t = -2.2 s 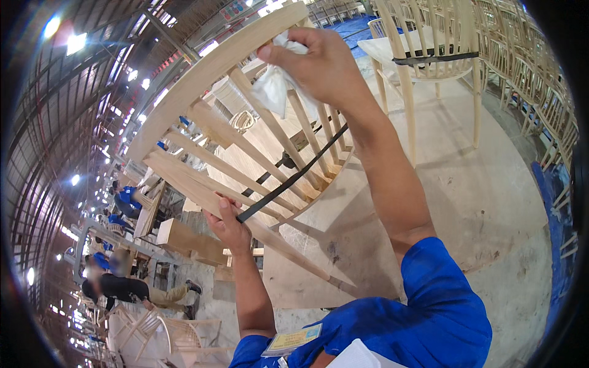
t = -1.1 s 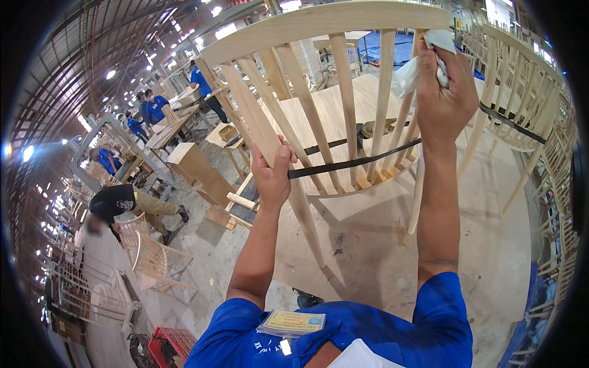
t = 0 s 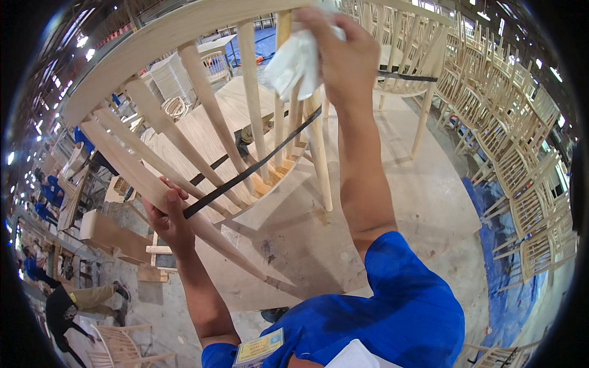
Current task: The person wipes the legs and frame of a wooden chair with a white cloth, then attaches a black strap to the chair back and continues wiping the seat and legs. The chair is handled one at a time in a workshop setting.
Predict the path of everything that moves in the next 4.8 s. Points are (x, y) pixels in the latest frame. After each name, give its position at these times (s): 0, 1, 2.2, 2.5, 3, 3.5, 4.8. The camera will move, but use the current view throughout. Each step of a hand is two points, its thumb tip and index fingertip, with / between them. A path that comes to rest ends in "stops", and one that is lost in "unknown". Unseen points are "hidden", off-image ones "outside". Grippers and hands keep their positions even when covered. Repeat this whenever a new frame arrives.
light wooden spindle-back chair with black strap: (230, 152) (225, 160) (228, 178) (235, 194) (272, 183) (220, 204) (293, 181)
white cloth: (296, 63) (296, 53) (324, 154) (339, 165) (360, 240) (349, 282) (308, 93)
left hand: (170, 192)/(163, 182) (175, 195)/(164, 180) (174, 188)/(168, 173) (173, 191)/(167, 176) (222, 251)/(203, 223) (148, 235)/(156, 227) (191, 264)/(205, 243)
right hand: (313, 16)/(313, 16) (291, 20)/(302, 6) (329, 145)/(332, 140) (331, 165)/(332, 167) (376, 235)/(375, 210) (336, 253)/(361, 254) (302, 59)/(311, 61)

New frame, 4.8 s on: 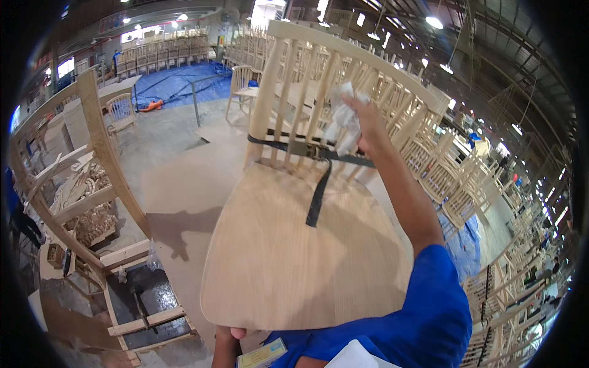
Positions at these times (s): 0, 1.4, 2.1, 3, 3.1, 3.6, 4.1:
light wooden spindle-back chair with black strap: (313, 193) (313, 187) (316, 196) (326, 179) (288, 169) (281, 138) (266, 113)
white cloth: (342, 121) (308, 55) (385, 203) (329, 195) (292, 214) (332, 185) (356, 169)
left hand: (228, 314)/(225, 288) (204, 298)/(207, 262) (228, 308)/(206, 282) (137, 213)/(118, 211) (116, 194)/(99, 189) (204, 168)/(182, 159) (203, 122)/(192, 124)
right hand: (346, 98)/(341, 99) (304, 61)/(309, 60) (386, 209)/(386, 200) (301, 198)/(296, 189) (274, 219)/(269, 210) (312, 192)/(310, 192) (349, 183)/(349, 183)

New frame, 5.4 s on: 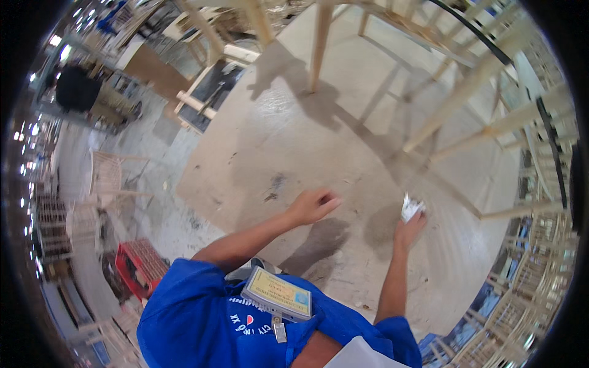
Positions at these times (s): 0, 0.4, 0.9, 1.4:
white cloth: (410, 208) (228, 222) (197, 235) hidden
left hand: (340, 204)/(335, 205) (248, 281)/(247, 277) (211, 300)/(215, 296) (177, 283)/(181, 280)
right hand: (408, 220)/(420, 210) (253, 212)/(259, 197) (218, 295)/(221, 291) (181, 269)/(187, 266)

